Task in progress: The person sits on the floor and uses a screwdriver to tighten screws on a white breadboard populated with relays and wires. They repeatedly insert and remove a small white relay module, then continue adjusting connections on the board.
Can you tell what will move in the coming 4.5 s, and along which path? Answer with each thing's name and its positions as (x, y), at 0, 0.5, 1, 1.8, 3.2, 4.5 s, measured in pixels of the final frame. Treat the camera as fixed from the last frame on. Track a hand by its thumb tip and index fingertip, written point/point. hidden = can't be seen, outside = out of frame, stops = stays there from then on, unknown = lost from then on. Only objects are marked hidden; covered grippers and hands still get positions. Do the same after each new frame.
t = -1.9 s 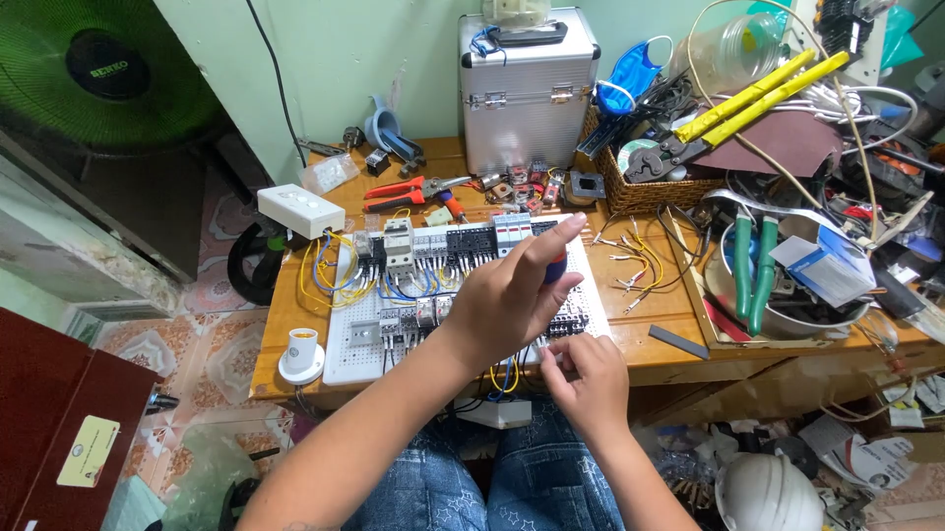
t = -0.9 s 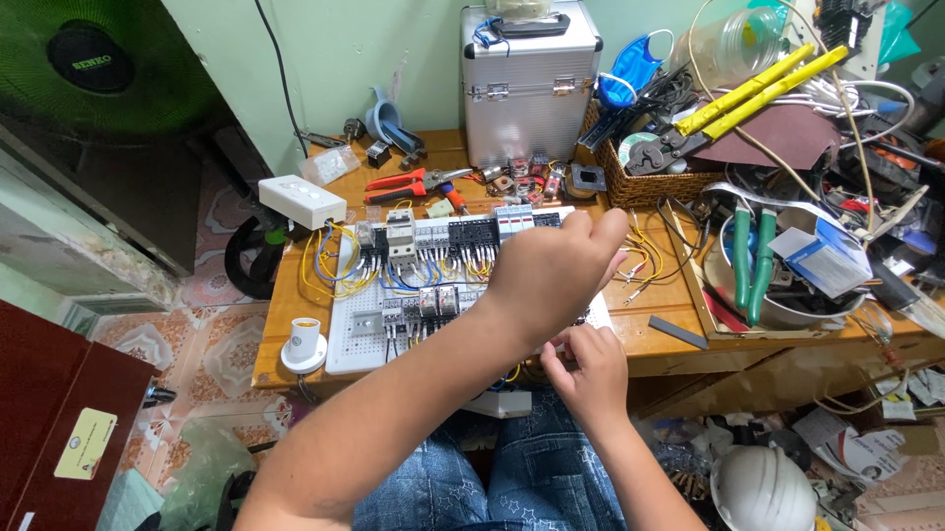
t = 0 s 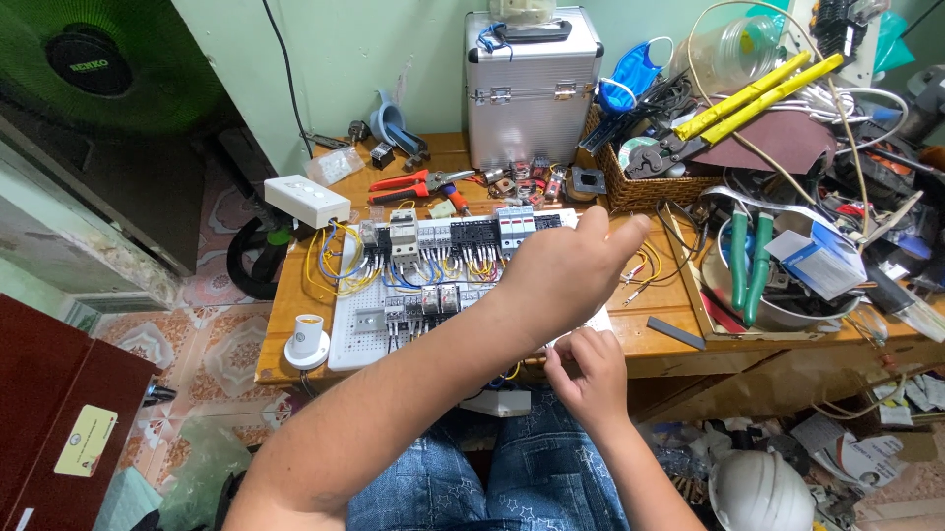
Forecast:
screwdriver with blue and orange handle: hidden (594, 273) (480, 455) (497, 494) (494, 487) (491, 425)
left hand: (612, 247)/(636, 223) (606, 274)/(625, 231) (456, 439)/(438, 435) (483, 499)/(496, 489) (495, 492)/(504, 487) (471, 422)/(455, 373)
right hand: (545, 349)/(556, 360) (498, 457)/(508, 461) (488, 468)/(495, 453) (502, 495)/(506, 487) (503, 481)/(509, 472) (550, 457)/(536, 432)

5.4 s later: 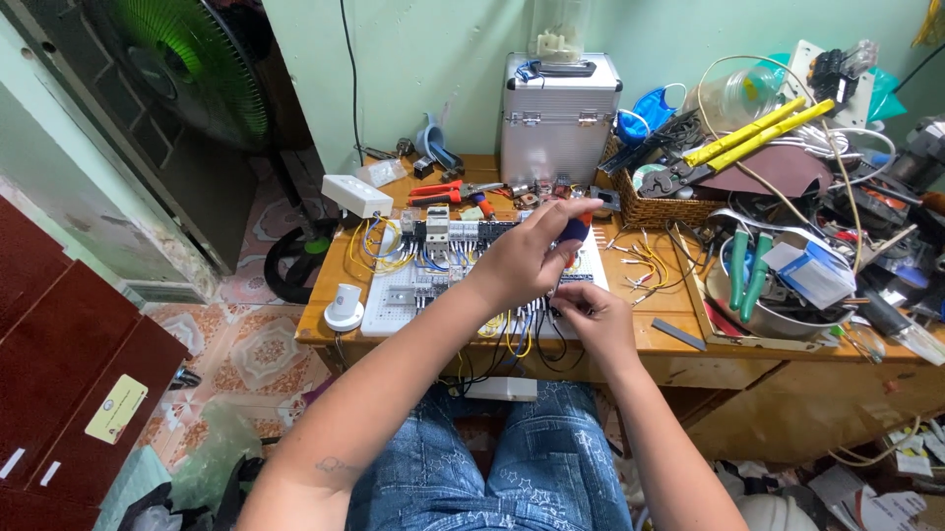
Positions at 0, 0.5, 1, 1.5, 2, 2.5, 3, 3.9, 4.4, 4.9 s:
screwdriver with blue and orange handle: (570, 243) (572, 245) (574, 246) (576, 247) (578, 237) (461, 407) (469, 445) (551, 235) hidden hidden
black wire with white ferrule: (561, 361) (565, 353) (572, 364) (550, 397) (575, 384) stops
left hand: (577, 242)/(596, 202) (605, 240)/(593, 216) (619, 248)/(625, 177) (590, 245)/(605, 192) (598, 239)/(610, 179) (427, 374)/(419, 352) (441, 422)/(435, 404) (568, 241)/(574, 199) (598, 229)/(612, 205) (592, 209)/(617, 178)
right hand: (549, 302)/(551, 287) (557, 341)/(560, 331) (551, 363)/(550, 367) (545, 400)/(536, 388) (560, 391)/(565, 382) (549, 393)/(555, 382) (540, 407)/(537, 402) (525, 417)/(542, 372) stops

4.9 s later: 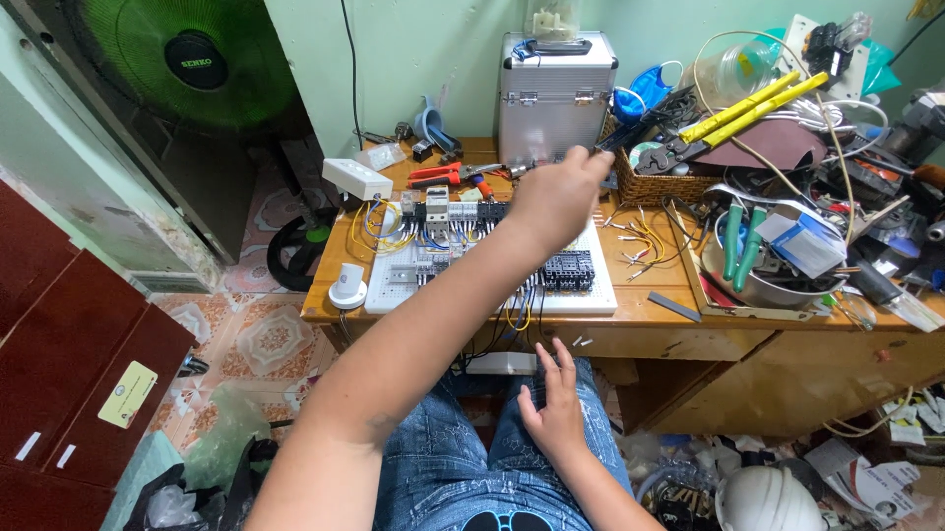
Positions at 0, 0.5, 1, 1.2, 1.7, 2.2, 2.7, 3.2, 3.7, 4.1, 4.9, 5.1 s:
screwdriver with blue and orange handle: hidden hidden hidden hidden hidden hidden hidden (559, 182) (535, 193) (542, 199) (552, 215) (552, 208)
left hand: (584, 183)/(607, 152) (586, 193)/(575, 169) (593, 194)/(600, 132) (586, 195)/(592, 155) (592, 204)/(603, 150) (578, 211)/(604, 158) (573, 213)/(604, 154) (570, 190)/(577, 129) (543, 196)/(551, 140) (552, 205)/(562, 153) (556, 221)/(586, 184) (554, 216)/(583, 178)
right hand: (523, 389)/(536, 347) (534, 363)/(547, 330) (533, 297)/(535, 302) (536, 298)/(539, 304) (538, 302)/(541, 309) (649, 235)/(660, 240) (672, 187)/(672, 185) (577, 271)/(573, 274) (519, 339)/(529, 321) (536, 347)/(534, 344) (529, 309)/(539, 268) (531, 310)/(539, 267)

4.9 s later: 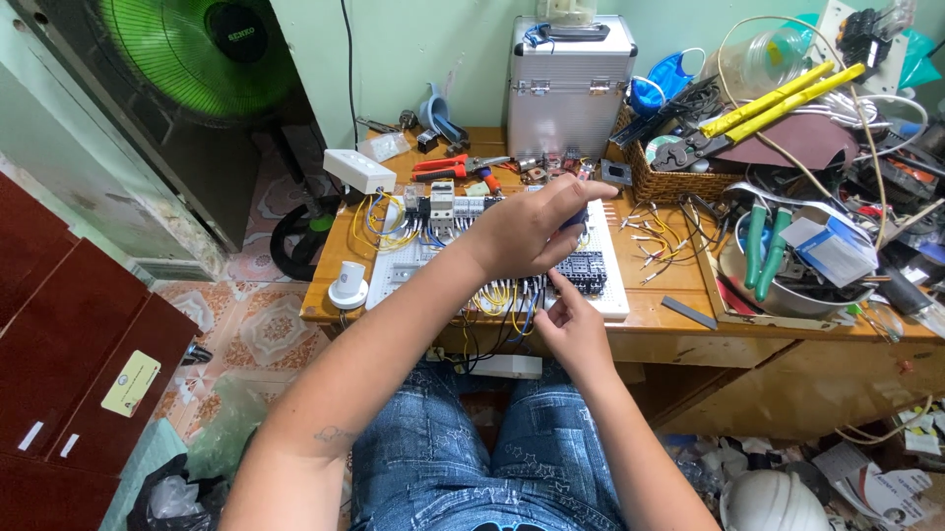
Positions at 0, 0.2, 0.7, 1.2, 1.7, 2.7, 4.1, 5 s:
screwdriver with blue and orange handle: (571, 220) (571, 213) (568, 206) hidden hidden hidden (582, 209) (565, 202)
left hand: (575, 226)/(610, 188) (574, 221)/(607, 181) (573, 214)/(604, 171) (592, 210)/(606, 172) (591, 199)/(585, 171) (619, 200)/(606, 153) (587, 213)/(610, 153) (579, 210)/(587, 155)
right hand: (540, 313)/(552, 269) (542, 314)/(552, 268) (543, 314)/(555, 266) (541, 314)/(556, 268) (543, 331)/(558, 306) (542, 345)/(546, 326) (657, 217)/(654, 209) (548, 250)/(551, 239)

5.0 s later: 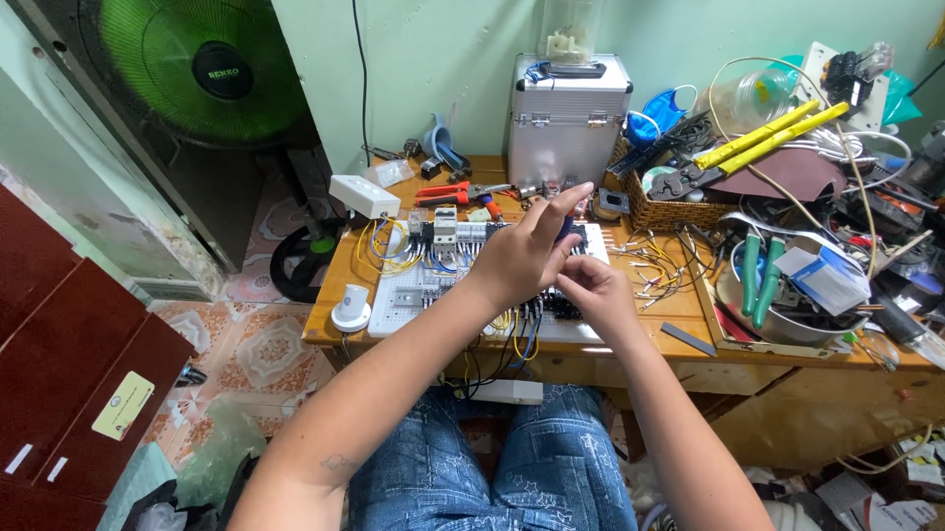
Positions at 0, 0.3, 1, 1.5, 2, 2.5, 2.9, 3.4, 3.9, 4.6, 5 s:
small white plastic switch box: (506, 392) (506, 392) (506, 392) (506, 392) (506, 392) (506, 392) (506, 392) (505, 422) (520, 439) (522, 430) (521, 431)
left hand: (579, 240)/(586, 188) (577, 239)/(586, 187) (572, 247)/(584, 197) (572, 244)/(580, 191) (572, 240)/(591, 198) (591, 228)/(577, 206) (595, 221)/(591, 223) (579, 222)/(577, 214) (569, 221)/(575, 172) (579, 223)/(576, 182) (593, 237)/(584, 210)
right hand: (548, 277)/(551, 266) (546, 276)/(548, 267) (545, 280)/(548, 271) (544, 279)/(547, 268) (542, 281)/(547, 270) (553, 363)/(553, 350) (516, 365)/(518, 366) (534, 369)/(528, 373) (545, 369)/(540, 372) (551, 374)/(545, 372) (551, 377)/(546, 373)

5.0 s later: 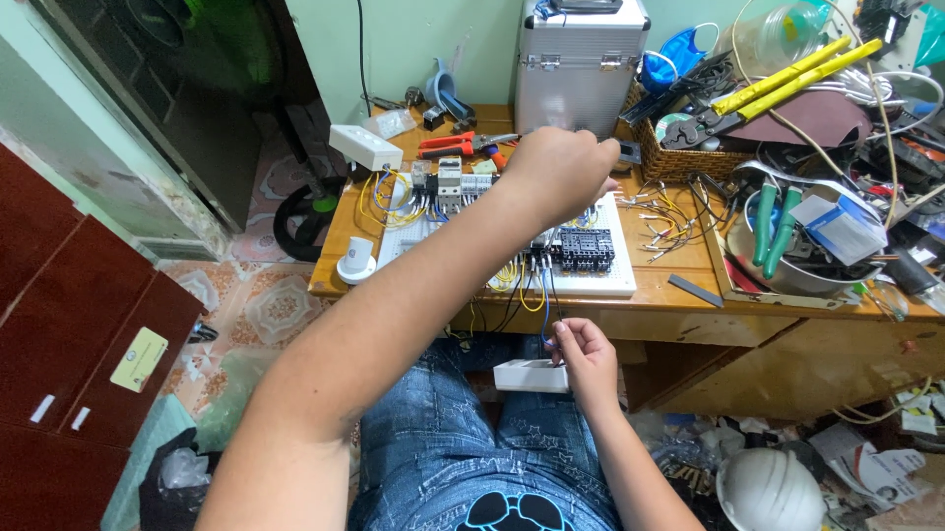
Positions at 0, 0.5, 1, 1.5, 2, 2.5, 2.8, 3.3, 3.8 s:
screwdriver with blue and orange handle: hidden hidden (557, 168) (519, 169) (540, 169) (549, 186) (555, 195) (562, 210) hidden
blue wire: (549, 298) (544, 302) (547, 315) (549, 325) (542, 343) (550, 353) (549, 348) (554, 315) (553, 311)
left hand: (607, 181)/(598, 154) (621, 176)/(609, 151) (588, 170)/(581, 108) (538, 171)/(530, 124) (554, 178)/(557, 135) (582, 180)/(604, 132) (597, 190)/(618, 145) (633, 148)/(602, 146) (625, 160)/(590, 145)
right hand: (559, 326)/(554, 323) (555, 332)/(550, 331) (554, 365)/(548, 364) (559, 381)/(552, 377) (554, 398)/(551, 394) (555, 399)/(552, 394) (554, 395)/(551, 391) (553, 370)/(548, 369) (555, 367)/(548, 365)

